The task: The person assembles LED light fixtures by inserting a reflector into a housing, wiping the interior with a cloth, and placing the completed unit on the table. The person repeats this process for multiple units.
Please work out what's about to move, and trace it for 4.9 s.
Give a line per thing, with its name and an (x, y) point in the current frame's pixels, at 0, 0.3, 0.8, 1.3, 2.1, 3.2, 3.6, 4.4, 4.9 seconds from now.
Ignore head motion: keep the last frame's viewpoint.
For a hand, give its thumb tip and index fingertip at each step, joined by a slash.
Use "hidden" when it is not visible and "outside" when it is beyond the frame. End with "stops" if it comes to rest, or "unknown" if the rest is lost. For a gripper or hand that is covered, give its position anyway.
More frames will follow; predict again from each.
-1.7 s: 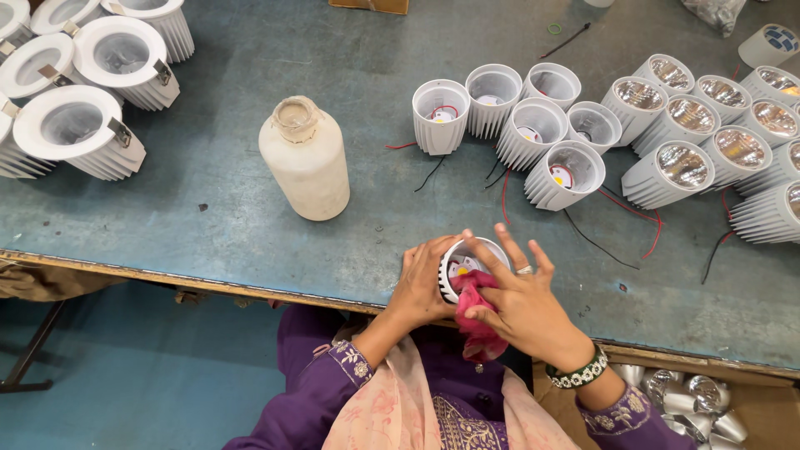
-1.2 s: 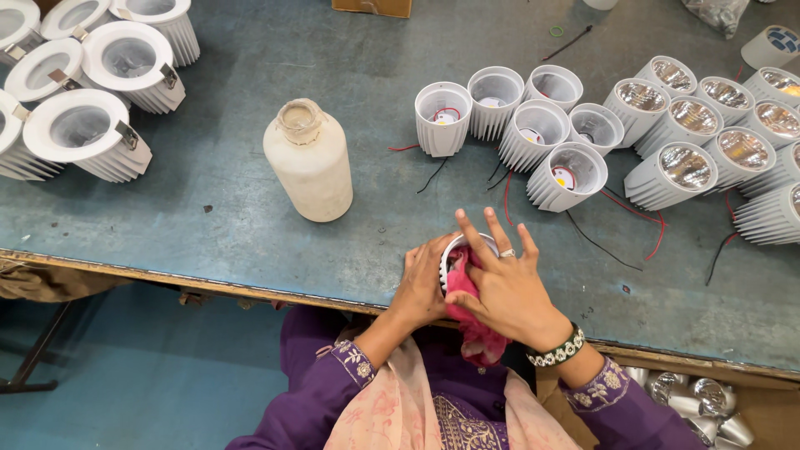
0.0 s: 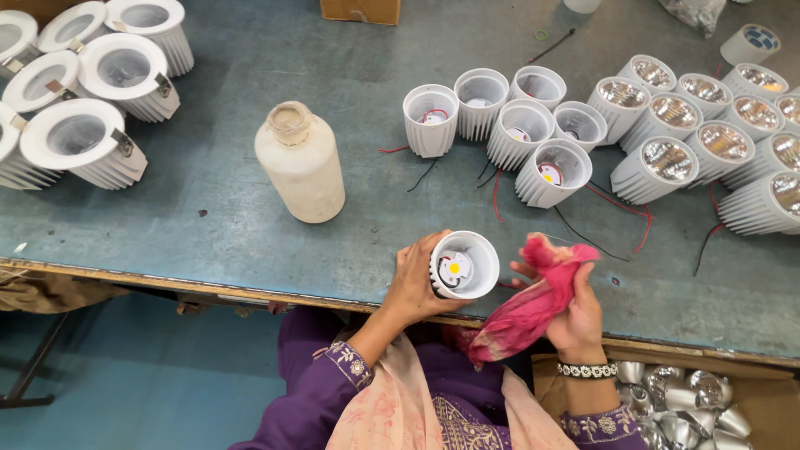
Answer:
pink cloth: (528, 306) (531, 313) (465, 295) (460, 298) (471, 312) (521, 308) (522, 313) (524, 318) (485, 297)
white ribbed LED housing: (464, 265) (465, 274) (458, 272) (460, 273) (463, 274) (408, 187) stops
white ribbed LED housing: (554, 172) (554, 172) (554, 172) (554, 172) (554, 172) (554, 172) (560, 176) (489, 277) (492, 273)
left hand: (467, 303)/(446, 234) (463, 307)/(453, 239) (462, 306)/(450, 239) (464, 309)/(448, 240) (466, 310)/(449, 241) (445, 222)/(388, 180) (563, 217)/(524, 150) (498, 319)/(464, 247) (496, 307)/(466, 249)
right hand: (587, 264)/(541, 243) (587, 275)/(550, 255) (467, 286)/(459, 271) (470, 303)/(454, 281) (474, 303)/(462, 287) (554, 275)/(535, 254) (554, 279)/(535, 251) (534, 299)/(526, 281) (481, 300)/(490, 276)

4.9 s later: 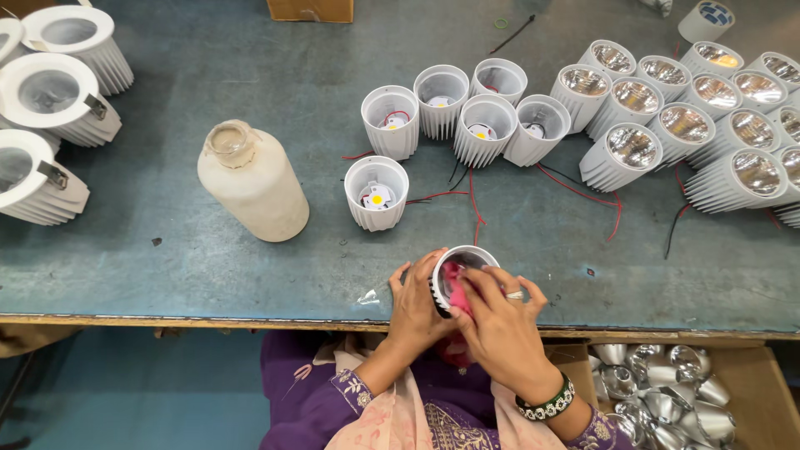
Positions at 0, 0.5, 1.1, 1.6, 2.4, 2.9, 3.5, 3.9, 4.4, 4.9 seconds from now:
pink cloth: (458, 306) (457, 294) (459, 294) (462, 302) (463, 306) (461, 311) (462, 310) (460, 305) (460, 313) (474, 326)
right hand: (454, 311)/(462, 284) (435, 327)/(458, 285) (444, 335)/(464, 284) (447, 328)/(458, 278) (449, 335)/(466, 282) (458, 327)/(464, 281) (462, 323)/(453, 300) (455, 336)/(451, 294) (450, 349)/(450, 288) (475, 332)/(465, 299)

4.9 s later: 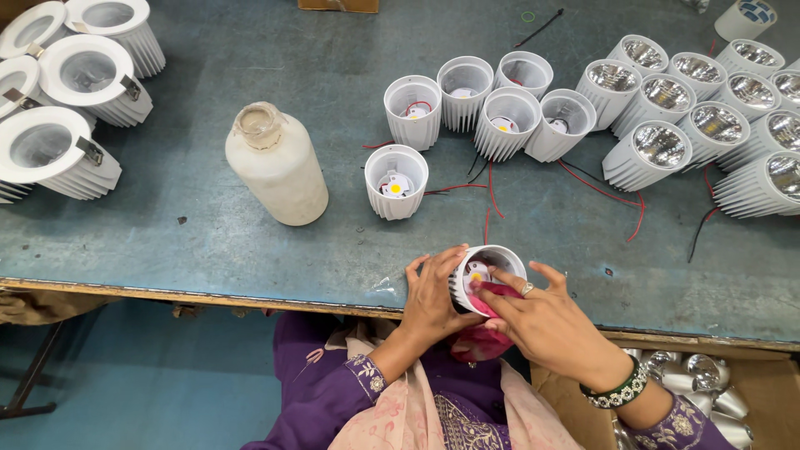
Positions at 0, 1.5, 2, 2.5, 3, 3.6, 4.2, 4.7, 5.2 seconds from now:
pink cloth: (489, 319) (529, 320) (544, 319) (518, 354) (514, 338) (552, 330) (545, 319) (554, 320) (551, 323)
white ribbed LED housing: (488, 280) (464, 238) (464, 238) (464, 238) (464, 238) (464, 238) (443, 210) (413, 193) (413, 193)
white ribbed LED housing: (506, 122) (506, 122) (506, 122) (506, 122) (506, 122) (506, 122) (506, 122) (506, 122) (515, 151)
left hand: (488, 317)/(461, 256) (502, 303)/(489, 269) (525, 320)/(517, 314) (512, 329)/(515, 322) (495, 332)/(501, 309) (516, 367)/(529, 345) (476, 272)/(465, 224) (502, 211)/(494, 172) (509, 177)/(503, 170)
right hand: (490, 325)/(481, 292) (583, 289)/(551, 269) (611, 302)/(582, 286) (556, 342)/(526, 298) (556, 318)/(536, 312) (599, 286)/(592, 269) (584, 266)/(583, 257) (597, 268)/(594, 245) (593, 263)/(579, 254)

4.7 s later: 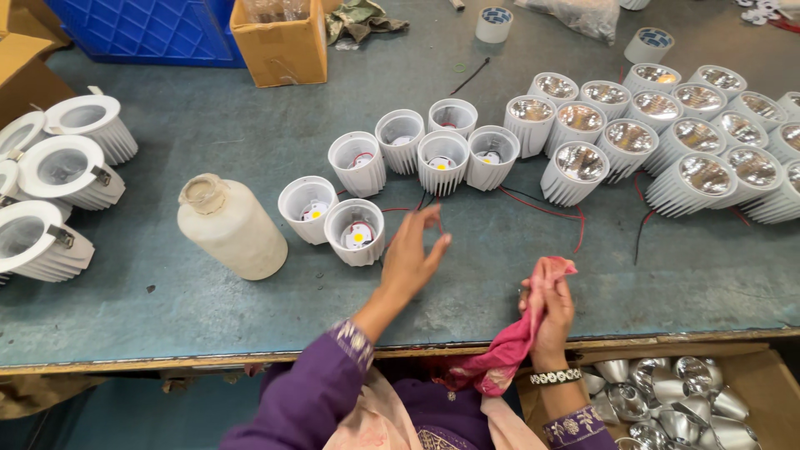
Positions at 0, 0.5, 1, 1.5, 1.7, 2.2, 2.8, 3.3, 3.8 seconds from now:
pink cloth: (515, 337) (515, 341) (509, 348) (483, 366) (479, 364) (482, 371) (481, 352) (480, 344) (459, 327)
white ribbed LED housing: (442, 161) (454, 184) (455, 262) (455, 262) (455, 262) (455, 262) (455, 262) (454, 262) (445, 310)
left hand: (446, 239)/(433, 205) (454, 208)/(448, 202) (446, 309)/(440, 286) (475, 328)/(483, 314) (472, 327)/(474, 307) (466, 335)/(470, 320) (455, 336)/(457, 321) (467, 307)/(427, 235) (462, 344)/(428, 280)
right hand: (545, 281)/(541, 261) (543, 278)/(531, 271) (545, 283)/(528, 275) (516, 318)/(481, 302) (514, 319)/(484, 305) (522, 340)/(492, 325) (494, 325)/(493, 300) (499, 306)/(496, 279) (437, 350)/(451, 315)

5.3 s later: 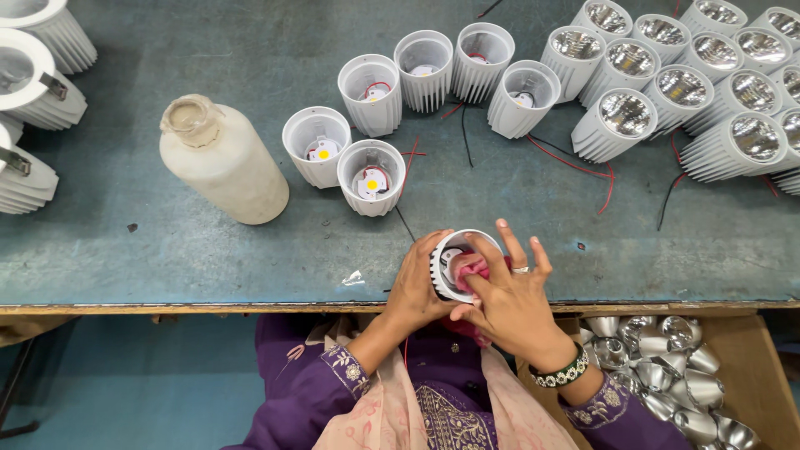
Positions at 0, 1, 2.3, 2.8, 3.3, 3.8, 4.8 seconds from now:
pink cloth: (470, 278) (474, 283) (475, 273) (475, 289) (477, 292) (473, 275) (524, 297)
white ribbed LED housing: (465, 265) (467, 264) (469, 274) (469, 272) (472, 276) (471, 272) (403, 221)
left hand: (475, 302)/(445, 233) (472, 302)/(446, 234) (472, 301)/(449, 238) (475, 305)/(448, 236) (475, 306)/(452, 240) (474, 306)/(449, 237) (426, 256)/(390, 221)
right hand: (448, 313)/(467, 284) (454, 326)/(466, 283) (443, 319)/(463, 276) (459, 325)/(464, 290) (462, 327)/(474, 300) (455, 316)/(475, 283) (560, 243)/(565, 234)

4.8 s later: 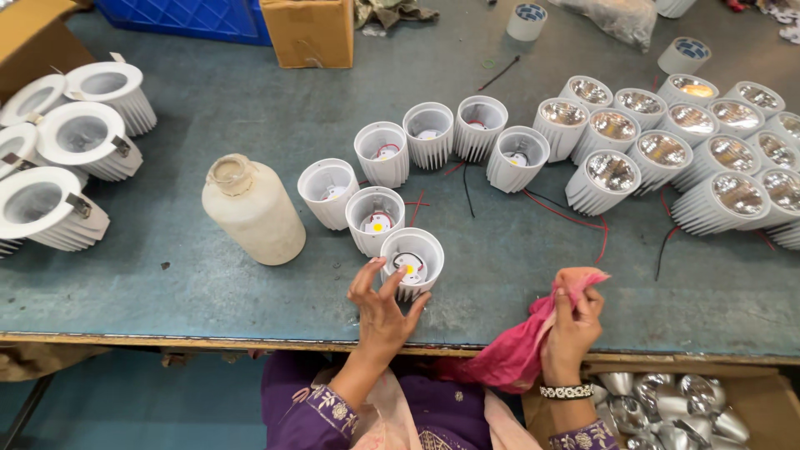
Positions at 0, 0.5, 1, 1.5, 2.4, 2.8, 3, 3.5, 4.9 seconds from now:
pink cloth: (525, 340) (523, 332) (516, 339) (538, 350) (511, 324) (509, 318) (509, 313) (506, 320) (515, 328)
white ribbed LED housing: (381, 154) (389, 150) (454, 206) (534, 298) (513, 299) stops
left hand: (430, 294)/(397, 260) (415, 166)/(381, 93) (462, 224)/(452, 175) (534, 342)/(526, 255) (516, 341)/(497, 267) (514, 339)/(493, 265) (513, 338)/(493, 265) (510, 336)/(490, 266) (515, 341)/(494, 268)
right hand: (558, 288)/(563, 280) (553, 285)/(555, 277) (552, 281)/(551, 270) (594, 305)/(592, 286) (496, 347)/(503, 310) (493, 338)/(502, 299) (493, 337)/(505, 292) (484, 335)/(492, 301) (506, 343)/(516, 311)

